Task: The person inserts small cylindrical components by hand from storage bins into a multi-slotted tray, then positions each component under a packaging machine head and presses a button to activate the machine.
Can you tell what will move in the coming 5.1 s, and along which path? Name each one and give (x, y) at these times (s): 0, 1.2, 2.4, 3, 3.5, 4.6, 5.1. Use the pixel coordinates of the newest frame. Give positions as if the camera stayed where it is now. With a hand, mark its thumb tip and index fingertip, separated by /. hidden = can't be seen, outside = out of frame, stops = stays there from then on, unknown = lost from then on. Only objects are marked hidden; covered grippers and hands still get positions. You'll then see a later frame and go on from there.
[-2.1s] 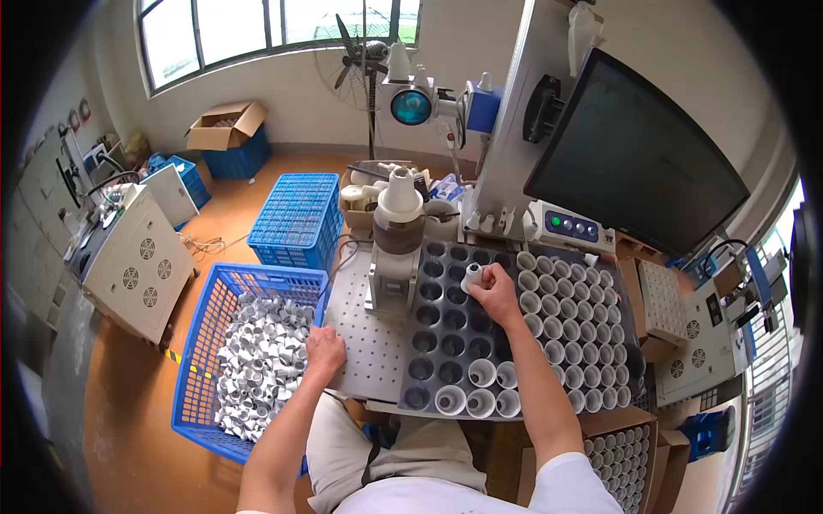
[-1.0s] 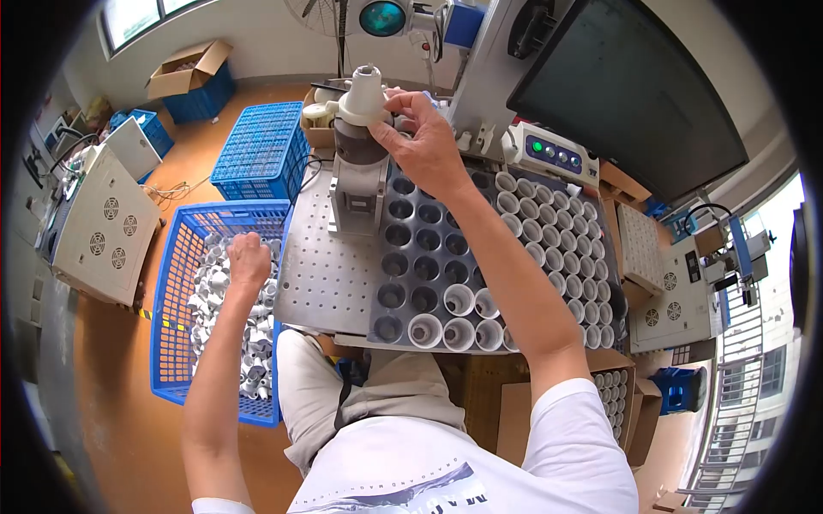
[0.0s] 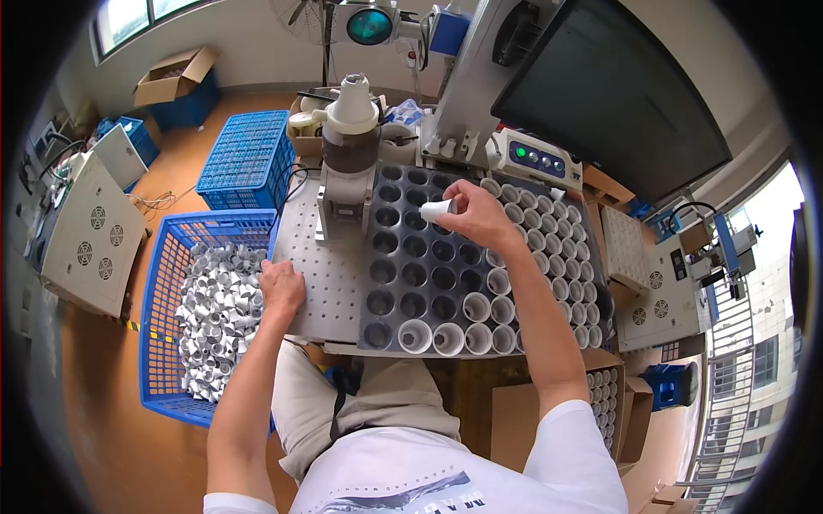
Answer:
white plastic cone: (437, 211) (438, 200) (440, 186) (354, 97) stops
white plastic cone: (476, 307) (476, 307) (476, 307) (475, 307) (474, 306) (445, 202) (444, 203)
left hand: (293, 274)/(288, 275) (293, 276)/(286, 276) (288, 145)/(291, 152) (233, 234)/(226, 232) (284, 270)/(278, 268) stops
right hand: (441, 221)/(449, 203) (435, 209)/(453, 206) (439, 188)/(451, 194) (344, 109)/(365, 116) (467, 304)/(482, 284) (434, 208)/(443, 193) (436, 206)/(444, 193)

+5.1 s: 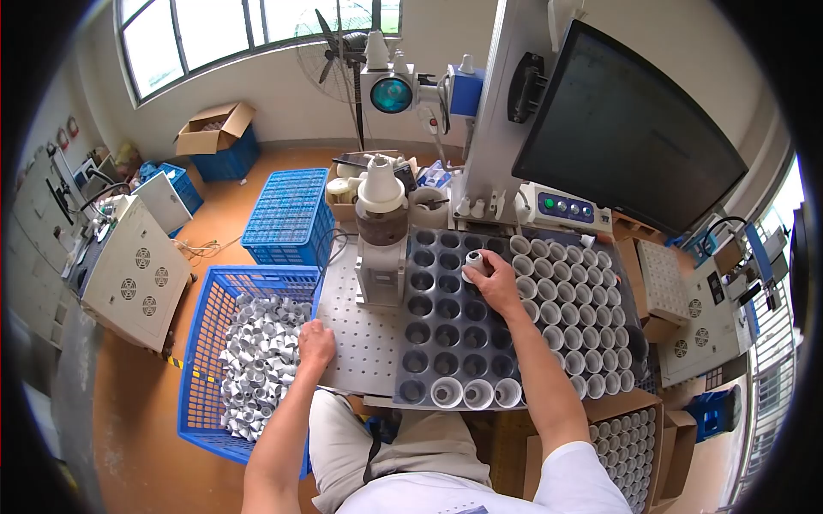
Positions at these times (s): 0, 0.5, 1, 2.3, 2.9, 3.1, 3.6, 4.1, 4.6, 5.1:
white plastic cone: (475, 265) (474, 265) (474, 266) (380, 179) stops
white plastic cone: (446, 392) (446, 392) (446, 392) (446, 392) (467, 267) (463, 277) stops
left hand: (325, 330)/(320, 329) (328, 332)/(320, 331) (311, 314)/(305, 314) (331, 329)/(327, 326) (330, 329)/(325, 327) (327, 329)/(323, 328) (324, 330)/(320, 330) (324, 331)/(318, 329) (330, 334)/(324, 333) (330, 332)/(324, 331)
right hand: (467, 269)/(474, 256) (466, 270)/(475, 257) (466, 271)/(475, 258) (396, 281)/(412, 234) (460, 286)/(475, 275) (455, 290)/(475, 283) (458, 291)/(472, 281) (460, 291)/(479, 285) (458, 291)/(477, 285) (458, 291)/(470, 281)

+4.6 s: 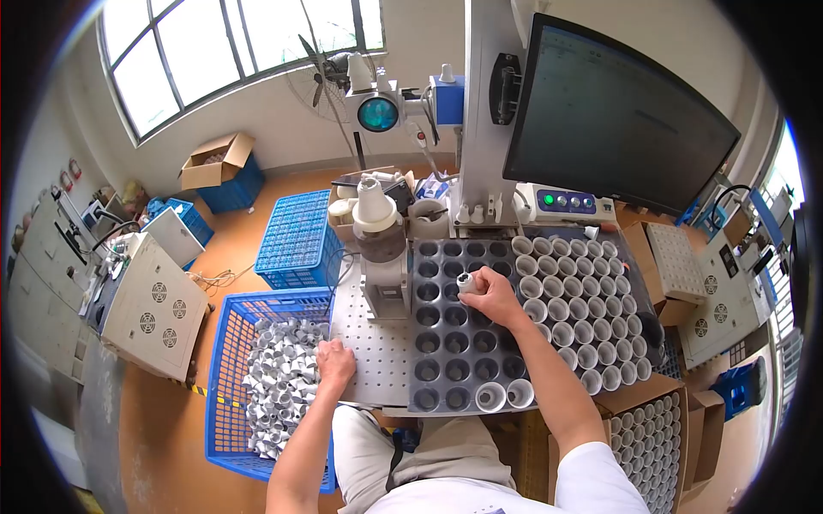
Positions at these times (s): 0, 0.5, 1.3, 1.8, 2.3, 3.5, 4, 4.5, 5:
white plastic cone: (468, 284) (468, 284) (398, 188) (371, 199) stops
white plastic cone: (490, 397) (490, 397) (490, 397) (490, 397) (486, 395) (470, 270) stops
left hand: (345, 351)/(339, 350) (345, 349)/(339, 349) (355, 179)/(361, 192) (340, 343)/(336, 343) stops
right hand: (463, 298)/(480, 290) (462, 298)/(474, 287) (392, 195)/(415, 201) (385, 246)/(389, 220) (492, 414)/(477, 401) (465, 279)/(484, 275) stops

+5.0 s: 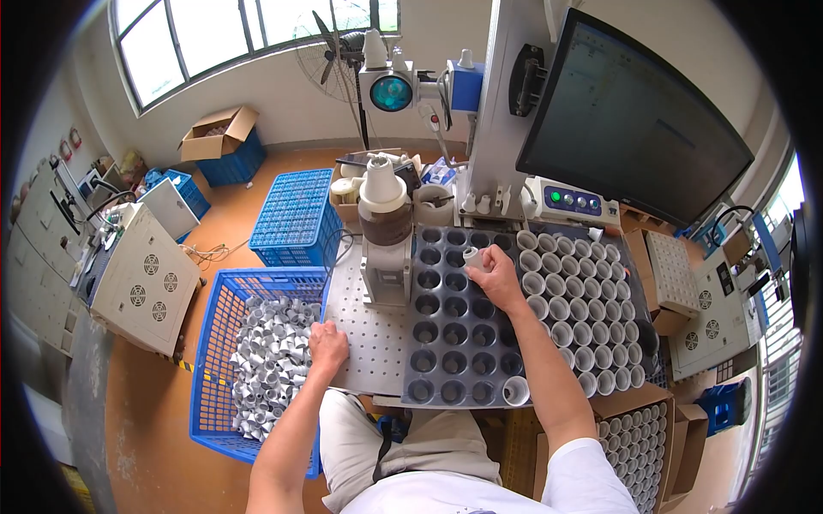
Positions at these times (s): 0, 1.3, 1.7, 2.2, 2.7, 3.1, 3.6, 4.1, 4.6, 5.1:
white plastic cone: (473, 260) (377, 176) (382, 178) stops
white plastic cone: (526, 240) (526, 240) (524, 235) (475, 233) (468, 250) (468, 251) (468, 250) (469, 250) (467, 250) (453, 173)
left hand: (337, 331)/(331, 331) (333, 326)/(327, 323) (335, 328)/(333, 328) (335, 329)/(333, 329) (337, 330)/(333, 329) (337, 331)/(333, 330) (336, 330)/(333, 331) (337, 331)/(332, 330) (336, 331)/(332, 331) (371, 160)/(379, 163)
right hand: (469, 269)/(490, 266) (375, 191)/(395, 186) (517, 246)/(525, 231) (478, 239)/(489, 224) (462, 259)/(481, 254) (461, 259)/(481, 256) (462, 261)/(483, 258) (462, 260)/(481, 257) (462, 260)/(481, 257) (449, 172)/(465, 182)

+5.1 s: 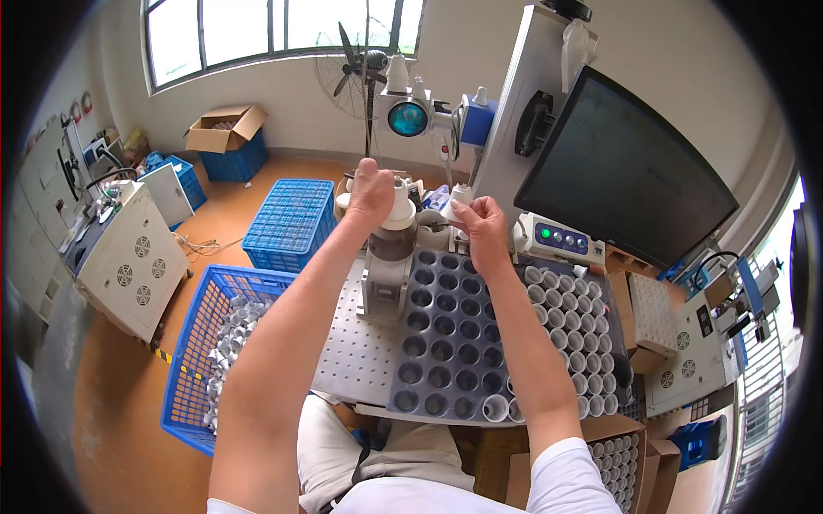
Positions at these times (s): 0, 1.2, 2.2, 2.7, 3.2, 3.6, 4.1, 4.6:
white plastic cone: (458, 202) (394, 199) (394, 199) (394, 199) (394, 199) (394, 199) (394, 199) hidden
white plastic cone: (532, 275) (531, 272) (528, 271) (528, 271) (528, 271) (527, 271) (527, 228) (399, 205)
left hand: (385, 180)/(391, 184) (323, 334)/(320, 333) (324, 336)/(318, 333) (326, 336)/(320, 334) (327, 336)/(321, 334) (329, 336)/(321, 334) (316, 198)/(322, 190) (234, 247)/(244, 252)
right hand: (456, 201)/(469, 211) (526, 277)/(533, 261) (523, 275)/(537, 273) (522, 275)/(536, 274) (522, 274)/(536, 275) (522, 275)/(537, 276) (524, 224)/(536, 230) (384, 205)/(409, 211)

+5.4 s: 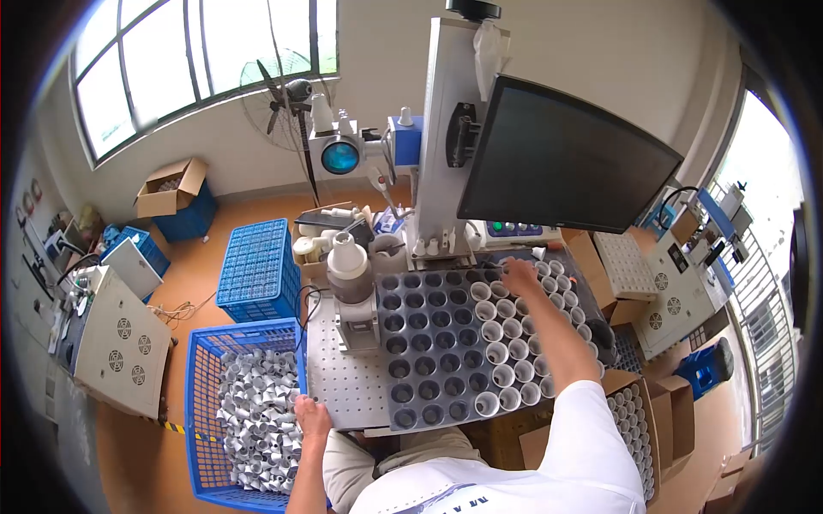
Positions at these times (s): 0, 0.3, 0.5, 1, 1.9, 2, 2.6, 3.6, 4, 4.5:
white plastic cone: (345, 251) (345, 251) (345, 251) (345, 251) (345, 251) (345, 251) (345, 251) (345, 251) (345, 251) (220, 355)
white plastic cone: (505, 270) (481, 265) (480, 272) (482, 271) (482, 272) (481, 272) (499, 261) (469, 284) (450, 254) (343, 254)
left hand: (318, 407)/(312, 402) (322, 404)/(321, 407) (328, 401)/(324, 404) (329, 403)/(325, 406) (328, 404)/(323, 406) (328, 404)/(323, 406) (325, 402)/(322, 405) (281, 292)/(291, 284) (314, 239)/(329, 240) (210, 349)/(210, 343)
right hand: (503, 276)/(509, 263) (484, 262)/(492, 255) (483, 269)/(491, 263) (485, 269)/(493, 264) (485, 269)/(491, 264) (485, 269)/(491, 264) (498, 266)/(508, 264) (468, 280)/(483, 290) (449, 249)/(463, 261) (338, 257)/(355, 260)

